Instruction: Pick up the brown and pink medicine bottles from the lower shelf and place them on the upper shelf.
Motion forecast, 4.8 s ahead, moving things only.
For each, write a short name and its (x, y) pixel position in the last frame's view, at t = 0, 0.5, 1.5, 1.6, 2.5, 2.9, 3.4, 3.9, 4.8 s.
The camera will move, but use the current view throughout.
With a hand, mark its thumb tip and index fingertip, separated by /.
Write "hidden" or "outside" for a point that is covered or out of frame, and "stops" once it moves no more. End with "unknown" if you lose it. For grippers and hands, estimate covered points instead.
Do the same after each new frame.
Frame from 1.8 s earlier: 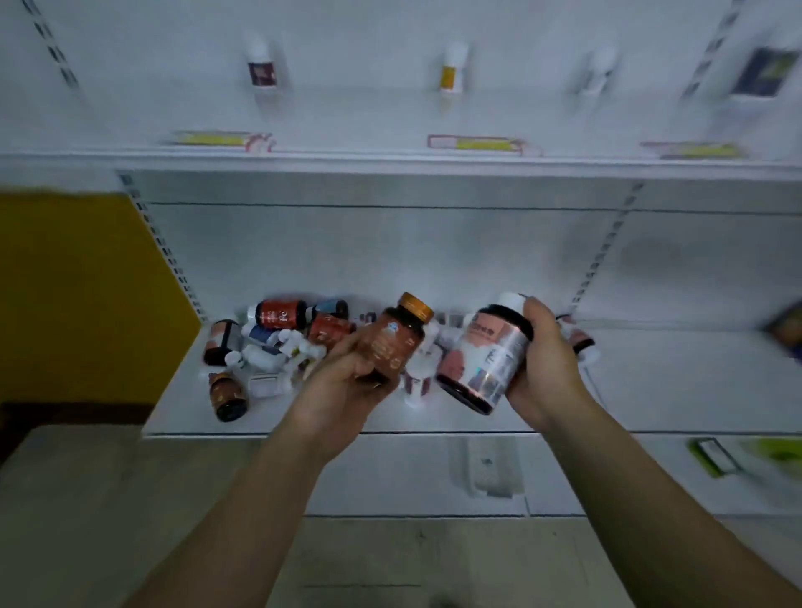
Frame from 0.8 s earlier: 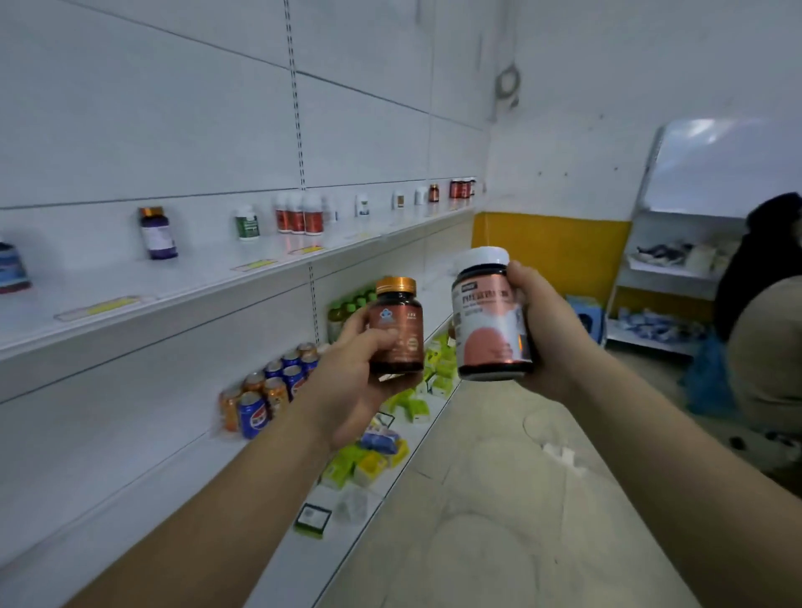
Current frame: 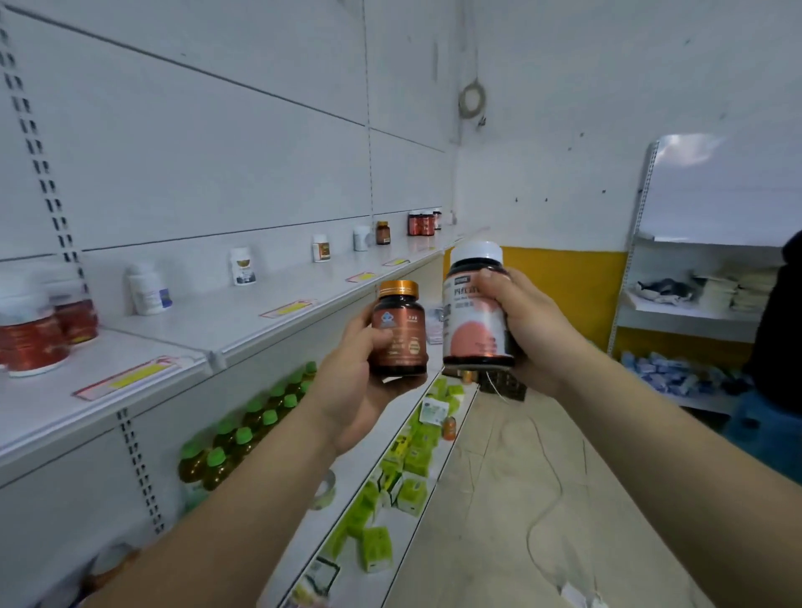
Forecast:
brown bottle with orange cap: (399, 330) (468, 260) (420, 232) (416, 233) (387, 232) stops
pink-label bottle with white cap: (476, 307) (509, 249) (447, 216) (445, 217) (421, 220) (443, 212) (473, 208) (473, 214) (452, 214)
left hand: (393, 338)/(397, 306) (469, 260)/(470, 245) (426, 233)/(416, 214) (420, 235)/(411, 216) (390, 232)/(382, 217) (425, 235)/(405, 227) (467, 220)/(455, 215) (464, 227)/(449, 228) (463, 229)/(449, 227)
right hand: (470, 276)/(469, 271) (504, 236)/(502, 229) (435, 213)/(428, 211) (431, 215)/(422, 212) (402, 226)/(395, 219) (424, 216)/(418, 209) (460, 208)/(457, 203) (460, 217)/(456, 210) (440, 219)/(438, 214)

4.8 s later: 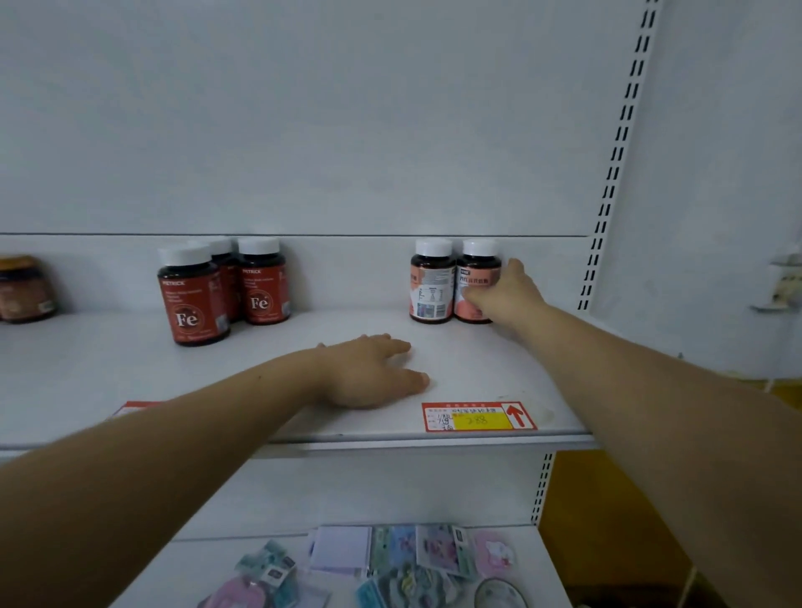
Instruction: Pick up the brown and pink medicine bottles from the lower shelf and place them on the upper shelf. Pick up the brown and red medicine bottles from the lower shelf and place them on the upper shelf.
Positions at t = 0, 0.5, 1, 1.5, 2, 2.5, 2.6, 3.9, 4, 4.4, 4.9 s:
pink-label bottle with white cap: (477, 282) (419, 265) hidden hidden hidden hidden hidden hidden hidden hidden hidden
left hand: (429, 373)/(411, 336) (93, 348)/(107, 297) outside outside unknown
right hand: (467, 287)/(502, 268) (119, 249)/(171, 201) outside outside unknown

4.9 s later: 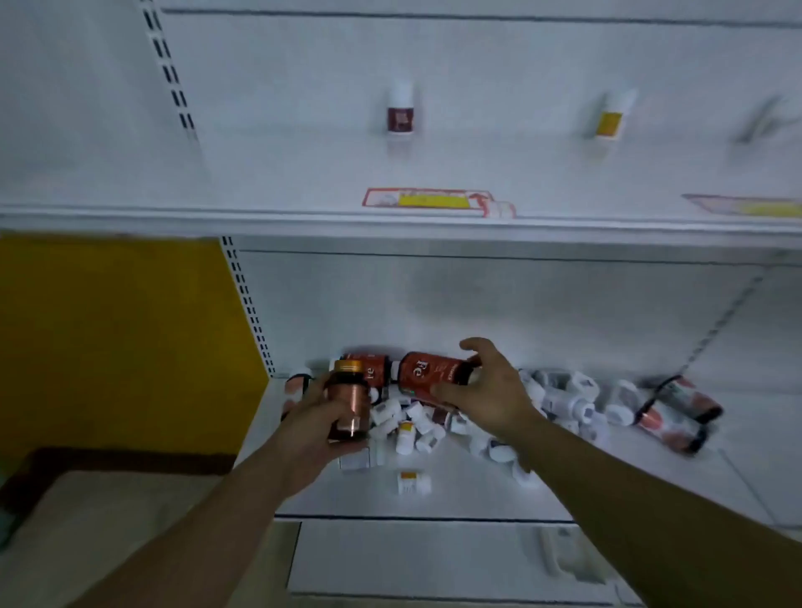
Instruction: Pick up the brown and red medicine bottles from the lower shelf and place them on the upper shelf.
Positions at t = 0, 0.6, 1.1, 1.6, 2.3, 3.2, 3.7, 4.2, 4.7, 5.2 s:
brown bottle with orange cap: (348, 401) (469, 356) (732, 186) hidden (598, 85) hidden hidden hidden hidden outside
red Fe bottle with white cap: (430, 372) (631, 368) outside hidden outside hidden hidden hidden hidden hidden
left hand: (351, 411)/(349, 368) (440, 329)/(486, 317) (677, 103)/(761, 160) unknown
right hand: (428, 385)/(455, 342) (658, 324)/(754, 246) outside unknown

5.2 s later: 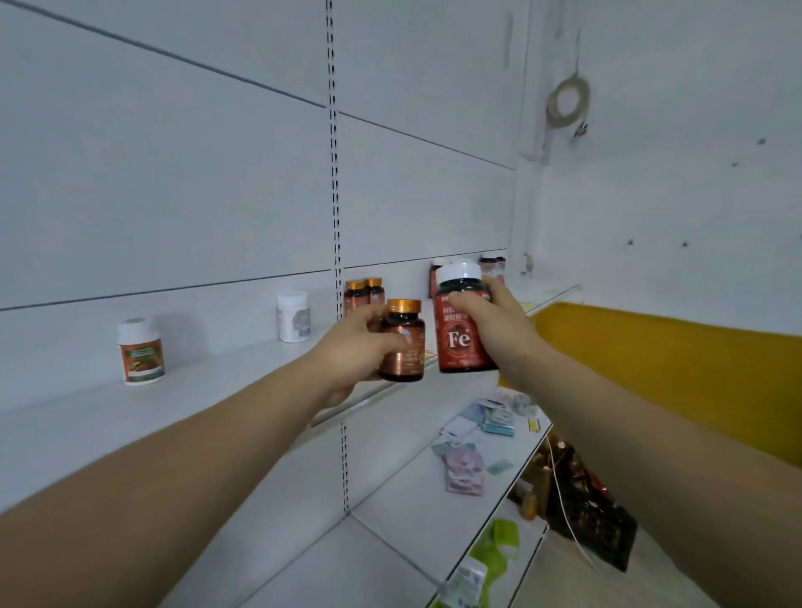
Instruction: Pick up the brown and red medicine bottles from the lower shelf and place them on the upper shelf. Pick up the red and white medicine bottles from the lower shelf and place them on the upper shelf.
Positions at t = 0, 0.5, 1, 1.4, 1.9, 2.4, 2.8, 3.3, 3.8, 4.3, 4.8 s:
brown bottle with orange cap: (402, 341) (396, 312) (369, 306) (370, 305) (370, 305) (370, 305) (370, 305) (370, 305) (370, 305) hidden hidden
red Fe bottle with white cap: (464, 318) (438, 287) (408, 296) (449, 277) (523, 267) (507, 279) (477, 279) (468, 280) hidden hidden hidden
left hand: (408, 340)/(407, 310) (398, 314)/(384, 295) (371, 304)/(354, 290) (457, 292)/(425, 275) (535, 285)/(516, 275) (513, 292)/(492, 291) (498, 301)/(478, 301) (502, 295)/(481, 298) (496, 306)/(468, 296) outside unknown
right hand: (446, 296)/(461, 279) (428, 276)/(429, 264) (404, 293)/(399, 274) (450, 268)/(440, 258) (522, 258)/(518, 251) (508, 272)/(500, 263) (481, 276)/(469, 263) (472, 278)/(461, 267) (474, 266)/(445, 250) outside unknown

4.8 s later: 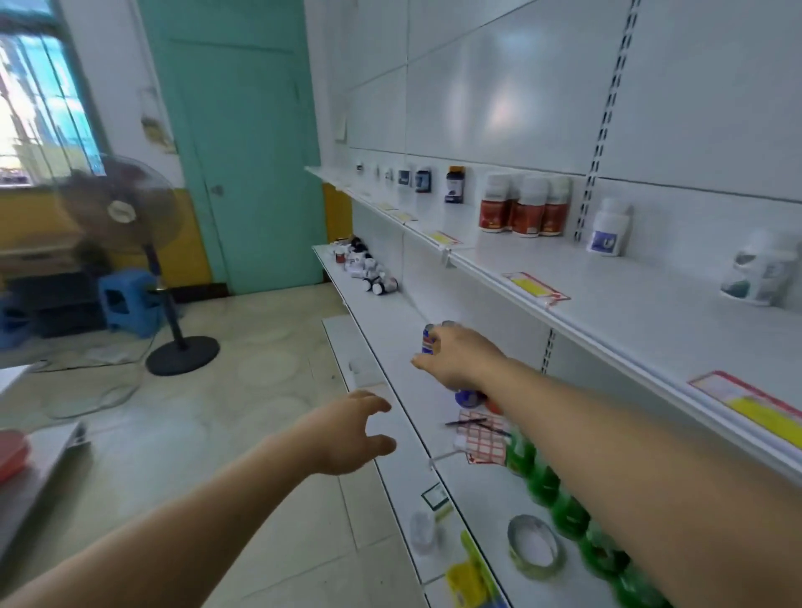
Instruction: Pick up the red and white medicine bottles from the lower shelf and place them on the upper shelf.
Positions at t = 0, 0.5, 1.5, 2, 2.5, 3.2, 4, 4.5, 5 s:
white bottle with red label: (340, 256) (340, 256) (340, 256) (338, 253) (343, 263) (311, 212) (284, 171) (284, 161) (281, 175)
small white medicine bottle: hidden hidden hidden (352, 249) (364, 257) (312, 217) (281, 166) (279, 162) (265, 170)
left hand: (397, 438)/(391, 399) (320, 302)/(324, 289) (304, 242)/(310, 239) (331, 246)/(340, 241) (339, 253)/(347, 250) (297, 207)/(305, 209) (270, 171)/(281, 167) (271, 165)/(281, 158) (272, 177)/(279, 164)
right hand: (408, 355)/(429, 338) (339, 261)/(357, 256) (324, 233)/(334, 236) (345, 249)/(355, 249) (358, 260)/(365, 256) (317, 212)/(317, 210) (280, 158)/(288, 160) (278, 153)/(284, 153) (266, 161)/(272, 160)

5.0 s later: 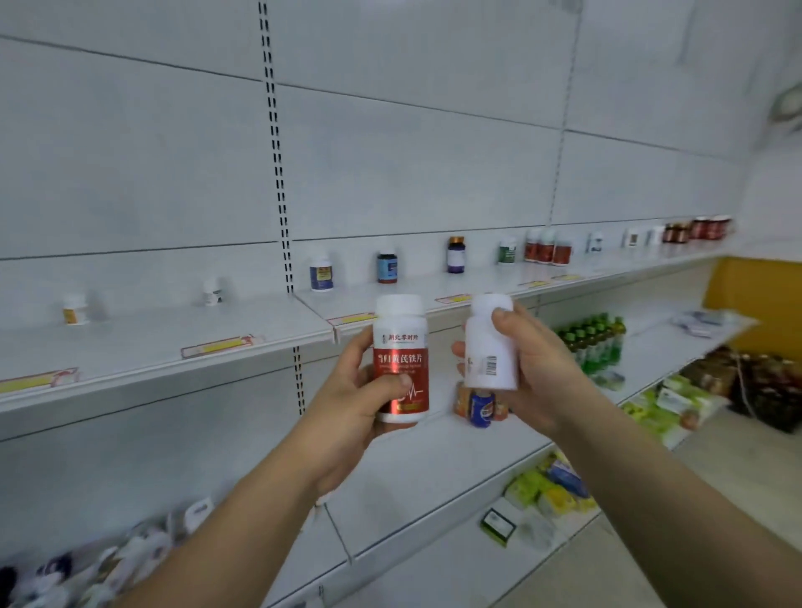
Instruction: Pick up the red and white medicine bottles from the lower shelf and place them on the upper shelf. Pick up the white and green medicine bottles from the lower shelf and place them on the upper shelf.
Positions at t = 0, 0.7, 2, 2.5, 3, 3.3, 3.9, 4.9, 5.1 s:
white bottle with red label: (400, 359) (700, 307) (595, 250) (574, 248) (573, 246) (585, 244) stops
small white medicine bottle: (490, 342) (772, 310) (643, 244) (624, 240) (626, 239) (630, 240) (613, 239) (645, 231) hidden
left hand: (407, 384)/(393, 328) (719, 322)/(697, 288) (602, 258)/(588, 229) (577, 255)/(566, 225) (574, 254)/(565, 224) (612, 244)/(601, 225) (614, 262)/(590, 258) (635, 268)/(610, 257) (641, 325)/(609, 316)
right hand: (484, 315)/(471, 306) (780, 280)/(746, 289) (614, 246)/(614, 235) (590, 248)/(585, 237) (591, 248)/(586, 236) (602, 245)/(599, 236) (587, 245)/(578, 236) (610, 234)/(590, 224) (624, 271)/(593, 258)

